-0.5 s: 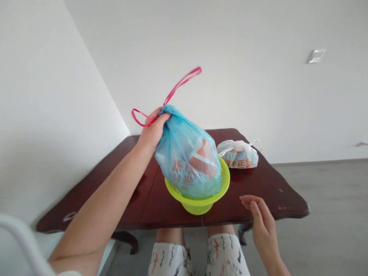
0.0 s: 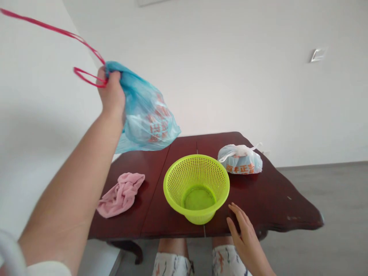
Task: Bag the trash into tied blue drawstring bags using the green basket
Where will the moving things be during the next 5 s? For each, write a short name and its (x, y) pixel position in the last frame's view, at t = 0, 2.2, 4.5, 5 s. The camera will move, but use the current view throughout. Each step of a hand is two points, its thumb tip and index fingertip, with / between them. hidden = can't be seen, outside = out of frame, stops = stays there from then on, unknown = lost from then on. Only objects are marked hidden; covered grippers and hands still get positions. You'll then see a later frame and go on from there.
filled translucent blue drawstring bag: (144, 115) (169, 153) stops
green plastic basket: (197, 188) (197, 188) (191, 195) (198, 193)
pink cloth: (121, 194) (128, 182) hidden (183, 202)
left hand: (127, 79)/(125, 80) (129, 195)/(126, 194) (178, 214)/(165, 209) (188, 218)/(182, 191)
right hand: (229, 219)/(228, 206) (237, 157)/(241, 144) unknown

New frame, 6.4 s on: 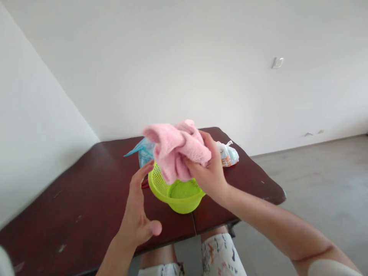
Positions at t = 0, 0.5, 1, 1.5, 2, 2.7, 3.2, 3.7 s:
pink cloth: (177, 150) (138, 177) (106, 199) (97, 208) stops
white plastic bag with orange print: (227, 155) (227, 155) (217, 154) (243, 126) (248, 197) (230, 213) (236, 223) (246, 210)
right hand: (182, 154)/(188, 132) (204, 157)/(200, 143) (221, 151)/(223, 149) (261, 124)/(259, 117) (263, 192)/(255, 185) (254, 184)/(256, 190) (252, 183)/(249, 185) (275, 170)/(283, 166)

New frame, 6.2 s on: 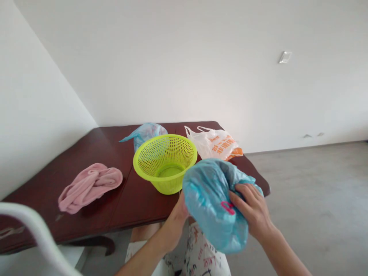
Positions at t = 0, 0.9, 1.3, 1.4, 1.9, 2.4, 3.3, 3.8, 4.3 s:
blue bag with red drawstring: (219, 203) (207, 191) (208, 192) (207, 194) (207, 192) (204, 197) (198, 200) (202, 195) (199, 193)
left hand: (190, 203)/(195, 182) (188, 197)/(204, 184) (198, 196)/(204, 188) (204, 195)/(207, 185) (187, 186)/(189, 186) (203, 199)/(203, 198) (160, 183)/(182, 204) (170, 200)/(183, 187) (167, 203)/(180, 193)
right hand: (229, 197)/(221, 192) (217, 194)/(217, 186) (223, 177)/(218, 178) (224, 178)/(215, 177) (226, 177)/(226, 176) (217, 175)/(219, 175) (208, 201)/(212, 209) (204, 216)/(190, 210) (206, 190)/(206, 188)

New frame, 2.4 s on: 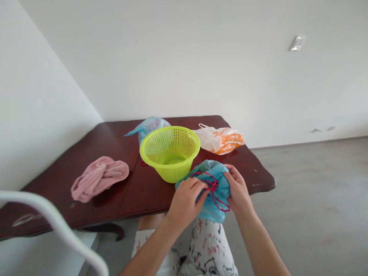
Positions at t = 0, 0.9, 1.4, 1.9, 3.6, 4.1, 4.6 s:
blue bag with red drawstring: (209, 189) (203, 192) (207, 187) (205, 185) (212, 176) (218, 176) (220, 177)
crumpled black plastic bag: hidden hidden hidden hidden hidden (236, 156) (271, 159)
left hand: (208, 191)/(208, 190) (166, 175)/(188, 195) (177, 191)/(189, 178) (173, 193)/(186, 184) (206, 198)/(207, 170) (197, 182)/(200, 170) (201, 197)/(211, 180)
right hand: (223, 168)/(224, 168) (212, 193)/(217, 200) (210, 207)/(195, 201) (211, 183)/(211, 180) unknown

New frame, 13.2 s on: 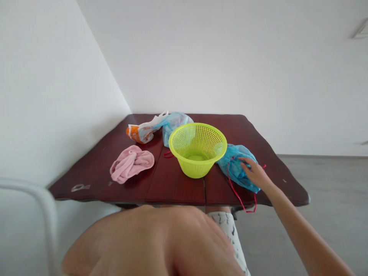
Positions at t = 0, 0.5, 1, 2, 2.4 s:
blue bag with red drawstring: (240, 166) (240, 167) (240, 168) (238, 182) (238, 186)
right hand: (242, 162)/(238, 159) (256, 169)/(258, 170) (261, 171)/(261, 167) (240, 192)/(236, 200) (235, 195)/(231, 192)

